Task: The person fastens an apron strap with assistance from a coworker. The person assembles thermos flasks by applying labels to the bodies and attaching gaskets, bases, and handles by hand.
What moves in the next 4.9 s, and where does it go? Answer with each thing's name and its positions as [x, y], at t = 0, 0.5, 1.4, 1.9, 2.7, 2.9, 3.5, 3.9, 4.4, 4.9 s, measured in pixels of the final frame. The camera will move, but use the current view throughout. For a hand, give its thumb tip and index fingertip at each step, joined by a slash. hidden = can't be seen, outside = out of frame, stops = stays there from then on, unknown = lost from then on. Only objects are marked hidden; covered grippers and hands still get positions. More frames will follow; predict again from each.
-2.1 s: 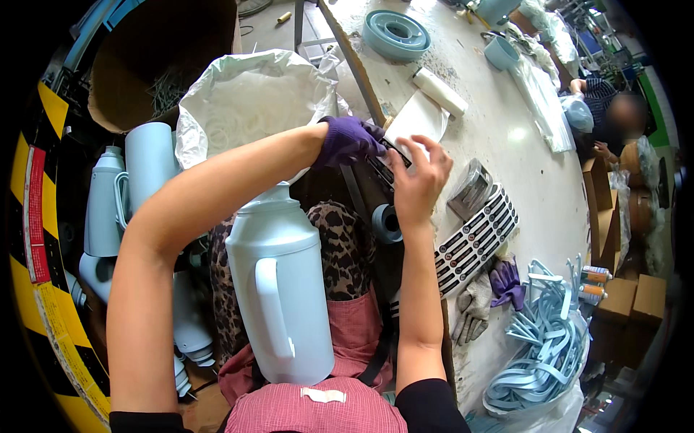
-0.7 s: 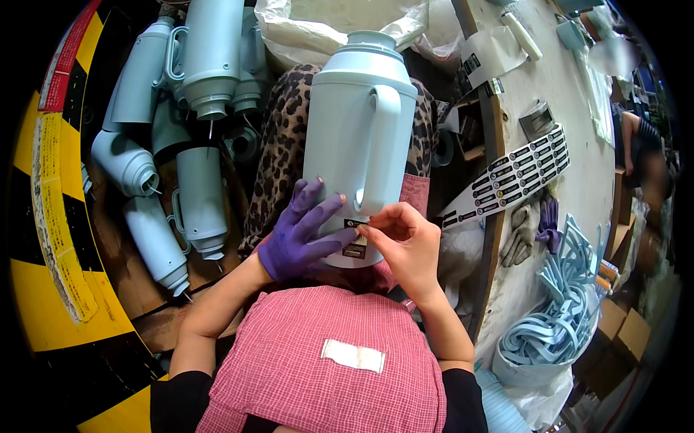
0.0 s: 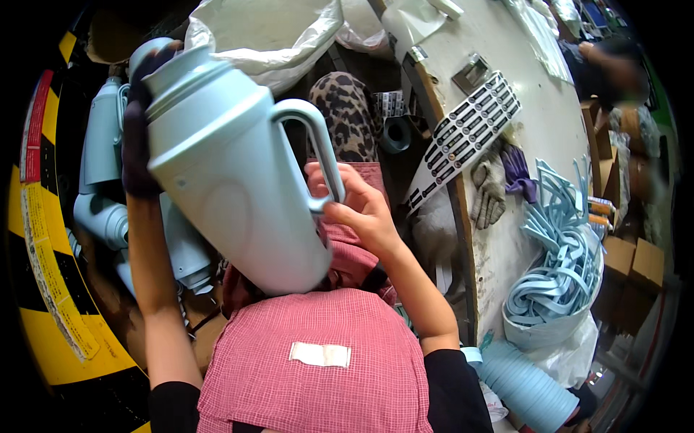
light blue thermos flask body: [239, 179] [290, 152] [290, 152] [290, 152] [287, 158] [288, 157] [287, 153] [277, 170] [247, 168] [247, 112]
long white sheet of narrow logo stickers: [466, 135] [465, 143] [475, 127] [490, 150] stops
narrow black logo sticker: hidden hidden [450, 160] [299, 130] [295, 114] [297, 112] [291, 119] [250, 125] [237, 150] [224, 180]
round light blue flask base: hidden hidden hidden hidden hidden hidden hidden hidden [460, 373] [478, 367]
left hand: [162, 109]/[179, 82] [409, 108]/[407, 59] [434, 157]/[439, 142] [280, 140]/[279, 134] [281, 109]/[265, 116] [285, 105]/[265, 121] [236, 124]/[222, 120] [212, 68]/[218, 46] [218, 49]/[234, 50] [158, 76]/[170, 61]
right hand: [335, 206]/[328, 186] [448, 206]/[444, 194] [450, 173]/[454, 169] [324, 129]/[327, 126] [310, 111]/[317, 112] [310, 110]/[319, 112] [322, 101]/[331, 87] [413, 190]/[403, 170] [463, 360]/[487, 374] [490, 398]/[497, 394]

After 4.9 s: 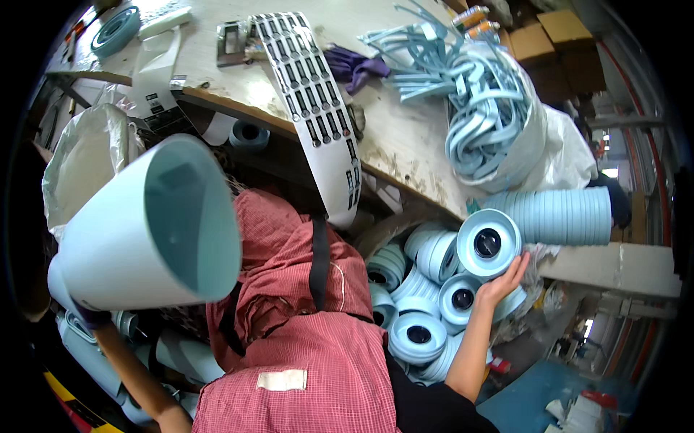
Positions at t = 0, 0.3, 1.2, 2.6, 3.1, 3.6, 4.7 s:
light blue thermos flask body: [141, 233] [226, 230] [166, 240] [114, 285] [213, 253] [174, 353] [243, 332]
narrow black logo sticker: [166, 297] [175, 319] hidden hidden hidden hidden hidden
round light blue flask base: [488, 242] [319, 172] [272, 131] [194, 216] [175, 246] [151, 289] hidden
light blue curved carry handle: hidden hidden hidden [450, 12] [108, 93] [96, 15] [118, 254]
left hand: [71, 275]/[68, 257] [133, 286]/[130, 265] [110, 326]/[93, 322] unknown
right hand: [521, 259]/[525, 250] [352, 233]/[362, 174] [334, 223]/[297, 153] [451, 25]/[474, 15] [307, 249]/[267, 206] [167, 148]/[186, 44] [218, 214]/[198, 158]

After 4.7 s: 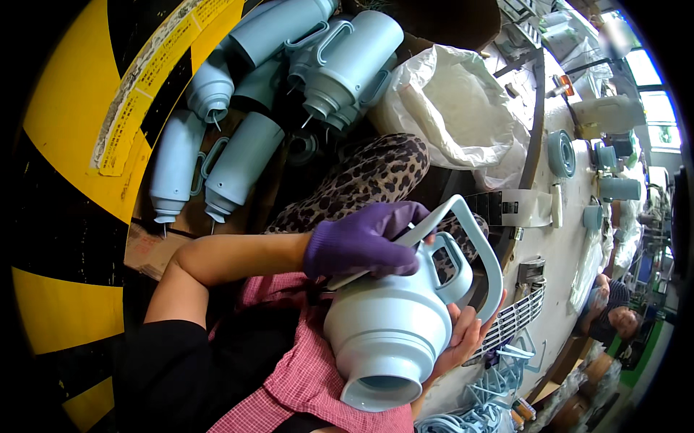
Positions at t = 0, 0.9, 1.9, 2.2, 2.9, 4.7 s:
light blue thermos flask body: [388, 325] [373, 297] [399, 204] [602, 226] [561, 374] [554, 384]
round light blue flask base: hidden hidden [385, 263] [504, 197] [537, 355] [531, 364]
light blue curved carry handle: [477, 233] [454, 198] [496, 35] [621, 115] [574, 365] [568, 374]
left hand: [415, 265]/[431, 238] [362, 201]/[388, 186] [491, 129]/[521, 71] [357, 121]/[374, 96] [250, 96]/[240, 79] [374, 59]/[379, 41]
right hand: [478, 322]/[496, 294] [467, 276]/[486, 239] [465, 170]/[451, 163] [593, 278]/[591, 265] [543, 392]/[543, 400] [543, 350]/[541, 301]

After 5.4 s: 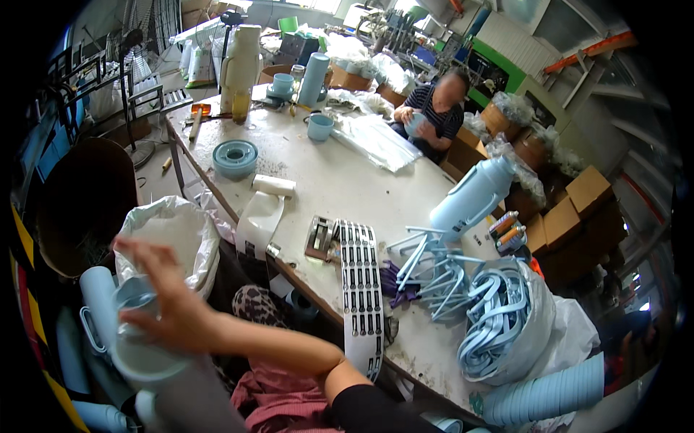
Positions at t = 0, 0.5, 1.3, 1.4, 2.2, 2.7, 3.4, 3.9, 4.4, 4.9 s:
light blue thermos flask body: [173, 373] [221, 389] [225, 387] [221, 393] [53, 237] [175, 351] [210, 364] [211, 366] [214, 359] [219, 361]
translucent white gasket ring: hidden hidden hidden hidden hidden [184, 249] [208, 358] [207, 357] [213, 353] [216, 348]
left hand: [219, 394]/[171, 342] [190, 350]/[162, 296] [205, 369]/[200, 305] [194, 373]/[186, 308] unknown
right hand: [126, 320]/[130, 226] [179, 325]/[182, 323] [185, 367]/[203, 361] [183, 367]/[201, 360] [181, 242]/[182, 243] [185, 233]/[191, 247] [214, 359]/[216, 351] [225, 353]/[214, 342] [233, 366]/[223, 354] [231, 352]/[230, 346]

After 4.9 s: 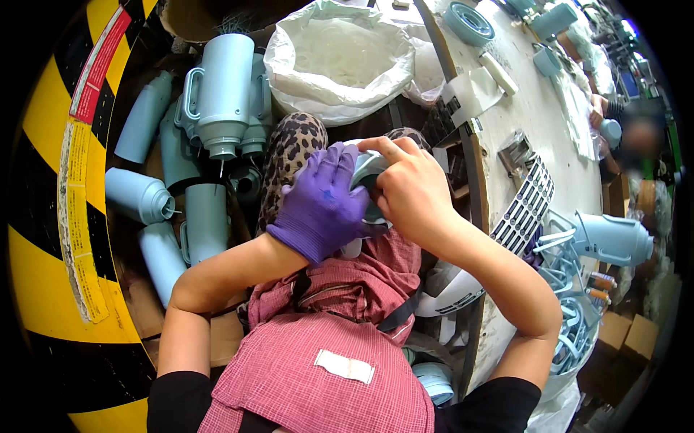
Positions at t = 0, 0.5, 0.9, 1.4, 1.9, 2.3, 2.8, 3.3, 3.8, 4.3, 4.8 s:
light blue thermos flask body: [360, 195] [360, 194] [368, 186] [346, 201] [353, 179] [353, 179] [353, 179] [353, 179] [353, 179] [357, 191] [352, 195]
roll of rectangular black labels: [473, 93] [473, 93] [473, 93] [476, 99] [471, 105] [468, 108] [459, 113] [464, 100] stops
translucent white gasket ring: [369, 179] [364, 192] [374, 186] hidden hidden hidden hidden hidden hidden hidden hidden
rectangular black label: hidden hidden hidden hidden hidden hidden hidden [469, 100] [477, 96] [455, 188] [362, 272]
left hand: [373, 209]/[357, 180] [372, 224]/[351, 204] [379, 225]/[363, 198] [356, 116]/[355, 92] [453, 110]/[448, 111] [449, 133]/[442, 136] [429, 124]/[449, 128] [463, 88]/[477, 83] [330, 72]/[338, 66] [305, 263]/[297, 217] [344, 280]/[333, 247]
right hand: [385, 192]/[386, 186] [375, 210]/[382, 208] [387, 216]/[381, 210] [500, 78]/[511, 67] [485, 90]/[496, 86] [485, 88]/[490, 72] [471, 113]/[479, 98] [468, 101]/[483, 95] [481, 92]/[484, 93] [466, 184]/[471, 179] [374, 264]/[385, 245]

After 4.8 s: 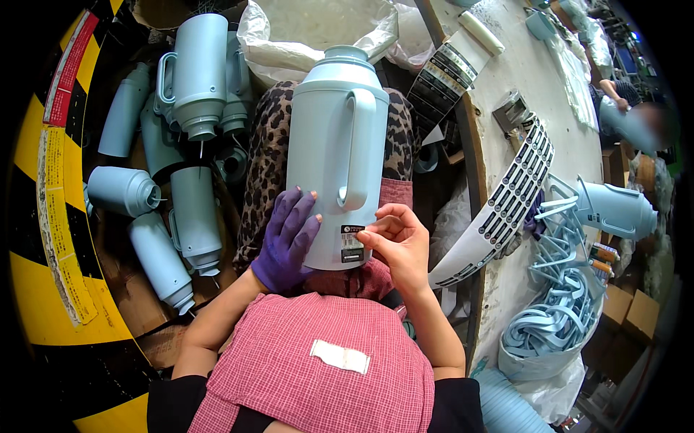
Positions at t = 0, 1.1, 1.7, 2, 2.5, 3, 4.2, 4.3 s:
light blue thermos flask body: [337, 162] [278, 171] [335, 139] [335, 139] [335, 139] [335, 139] [336, 153] [335, 153]
long white sheet of narrow logo stickers: [507, 206] [507, 206] [488, 196] [487, 196] [494, 200] [493, 187] [515, 165] [515, 165]
rectangular black label: [352, 244] [375, 247] hidden hidden hidden hidden hidden hidden
narrow black logo sticker: hidden hidden hidden hidden [473, 262] [441, 277] [341, 111] [340, 110]
left hand: [334, 253]/[319, 218] [182, 60]/[211, 13] [447, 205]/[452, 156] [466, 259]/[464, 257] [453, 256]/[473, 249] [434, 232]/[446, 215] [317, 104]/[296, 114] [309, 101]/[292, 108]
right hand: [364, 235]/[376, 214] [369, 241]/[359, 192] [461, 281]/[470, 291] [478, 286]/[491, 287] [479, 267]/[484, 261] [447, 297]/[456, 295] [369, 112]/[384, 99] [373, 112]/[389, 96]

